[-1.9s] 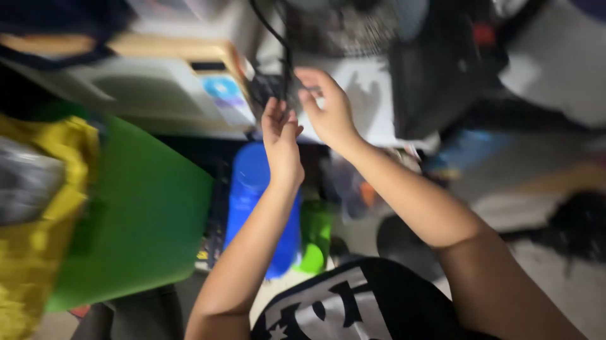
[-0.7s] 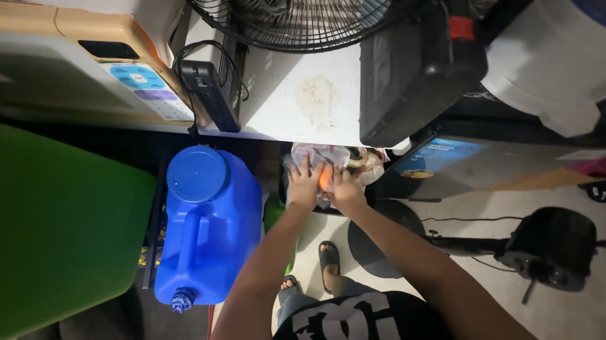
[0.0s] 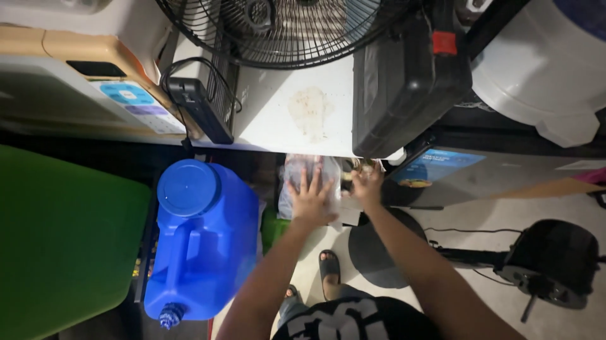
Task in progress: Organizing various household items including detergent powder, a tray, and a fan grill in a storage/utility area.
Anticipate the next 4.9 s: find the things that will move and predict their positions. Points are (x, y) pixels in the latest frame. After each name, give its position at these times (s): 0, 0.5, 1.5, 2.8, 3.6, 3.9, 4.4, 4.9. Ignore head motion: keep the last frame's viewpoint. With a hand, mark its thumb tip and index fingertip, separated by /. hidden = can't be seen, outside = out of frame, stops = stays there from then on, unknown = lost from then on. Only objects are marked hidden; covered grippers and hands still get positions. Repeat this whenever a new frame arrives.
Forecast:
clear plastic bag with orange item: (309, 184) (308, 181) (302, 168) (344, 199) hidden hidden hidden hidden
left hand: (335, 219)/(332, 180) (333, 220)/(330, 185) (311, 186)/(322, 170) (318, 304)/(293, 293) outside outside outside outside
right hand: (354, 172)/(374, 159) (354, 165)/(365, 153) (347, 201)/(334, 180) (302, 270)/(303, 256) outside outside outside outside

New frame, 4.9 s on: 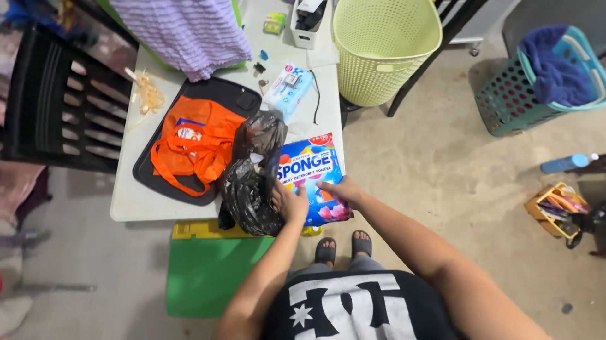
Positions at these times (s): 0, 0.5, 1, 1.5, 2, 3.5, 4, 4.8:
dark gray plastic tray lid: (197, 140) (197, 140) (197, 140) (197, 140) (197, 140) (197, 140) (191, 145) (146, 176)
blue Sponge detergent bag: (313, 179) (314, 187) (321, 193) (333, 208) (320, 215) (286, 238) stops
orange fabric bag: (197, 144) (197, 144) (197, 144) (197, 144) (197, 144) (160, 142) (210, 150) (248, 114)
left hand: (304, 186)/(274, 178) (302, 189)/(274, 181) (310, 189)/(299, 185) (323, 205)/(321, 198) (314, 211)/(298, 207) (184, 162)/(178, 150) (164, 199)/(154, 206) (113, 256)/(113, 255)
right hand: (320, 183)/(324, 186) (328, 189)/(327, 189) (332, 179)/(333, 180) (346, 188)/(341, 194) (336, 190)/(333, 192) (269, 161)/(276, 133) (224, 144)/(216, 124) (248, 90)/(259, 81)

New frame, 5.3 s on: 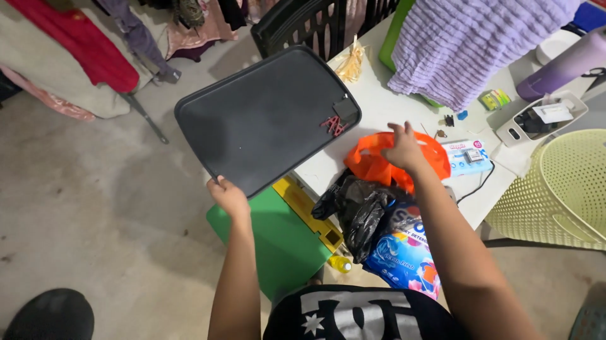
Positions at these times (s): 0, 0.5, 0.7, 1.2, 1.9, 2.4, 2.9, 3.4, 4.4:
dark gray plastic tray lid: (266, 120) (263, 133) (261, 143) (283, 143) (366, 157) (397, 180) (309, 121) (298, 128) (261, 199)
black plastic bag: (360, 208) (360, 208) (360, 208) (360, 208) (360, 208) (360, 208) (360, 208) (360, 208) (378, 165)
bunch of small red clips: (333, 125) hidden hidden hidden (538, 187) (497, 220) (466, 246) hidden hidden
small black plastic cover: (345, 109) (345, 109) (345, 109) (345, 109) (529, 163) (479, 238) (394, 141) stops
left hand: (219, 176)/(219, 174) (193, 199)/(198, 195) (186, 203)/(192, 199) (205, 208)/(209, 201) (289, 192)/(293, 185) (309, 185)/(313, 182) (239, 164)/(235, 162) (229, 187)/(228, 180) (192, 263)/(188, 258)
right hand: (384, 152)/(391, 124) (318, 159)/(326, 154) (313, 169)/(325, 165) (408, 132)/(419, 142) (548, 172)/(552, 179) (512, 236)/(511, 235) (491, 233)/(477, 238) (398, 222)/(389, 221) (377, 143)/(383, 151)

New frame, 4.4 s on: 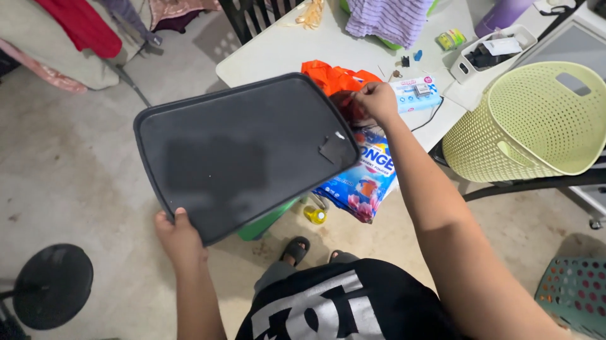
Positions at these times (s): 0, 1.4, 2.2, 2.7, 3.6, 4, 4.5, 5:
dark gray plastic tray lid: (244, 154) (255, 111) (341, 105) (426, 177) outside outside outside outside
black plastic bag: (354, 111) (344, 127) (290, 138) (262, 144) stops
bunch of small red clips: hidden hidden (474, 175) (488, 237) outside outside outside outside
left hand: (178, 209)/(175, 205) (209, 199)/(194, 197) (271, 147)/(265, 139) (355, 163)/(355, 156) (505, 282)/(496, 278) (568, 338)/(555, 331) outside outside
right hand: (354, 93)/(360, 100) (377, 100)/(381, 110) (522, 168)/(485, 151) (488, 239)/(501, 221) outside outside outside outside

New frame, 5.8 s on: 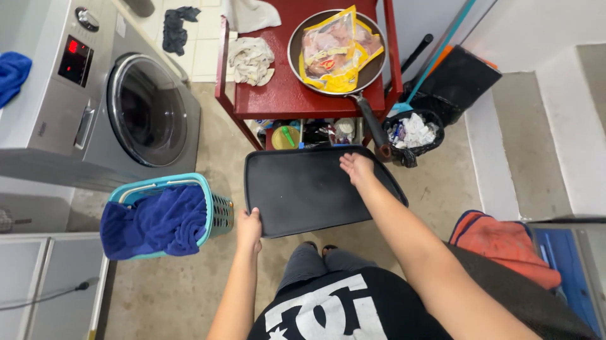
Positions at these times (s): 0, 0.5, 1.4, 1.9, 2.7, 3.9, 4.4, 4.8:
dark gray plastic tray lid: (319, 190) (351, 200) outside outside outside outside outside outside
left hand: (255, 208)/(255, 206) (277, 192)/(277, 190) (523, 290)/(501, 287) outside outside outside outside outside
right hand: (353, 155)/(351, 152) (402, 194)/(411, 186) outside outside outside outside outside outside

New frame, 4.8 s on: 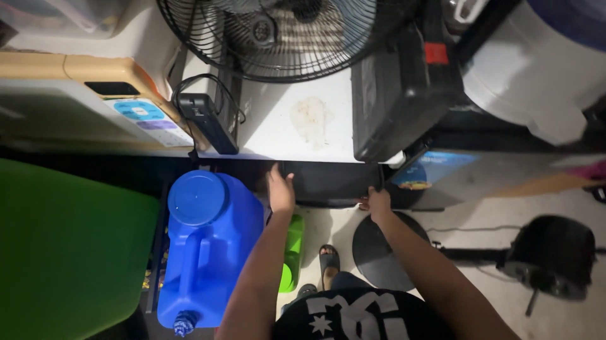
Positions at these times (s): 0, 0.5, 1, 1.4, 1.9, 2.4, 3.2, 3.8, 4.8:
dark gray plastic tray lid: (331, 182) (330, 186) (327, 192) (339, 199) hidden hidden hidden hidden hidden
left hand: (291, 174)/(276, 163) (312, 203)/(325, 186) (315, 218)/(315, 193) (290, 282)/(283, 291) outside outside outside outside unknown
right hand: (370, 186)/(368, 190) (363, 204)/(364, 187) (343, 207)/(341, 196) (293, 266)/(297, 267) outside outside outside outside unknown

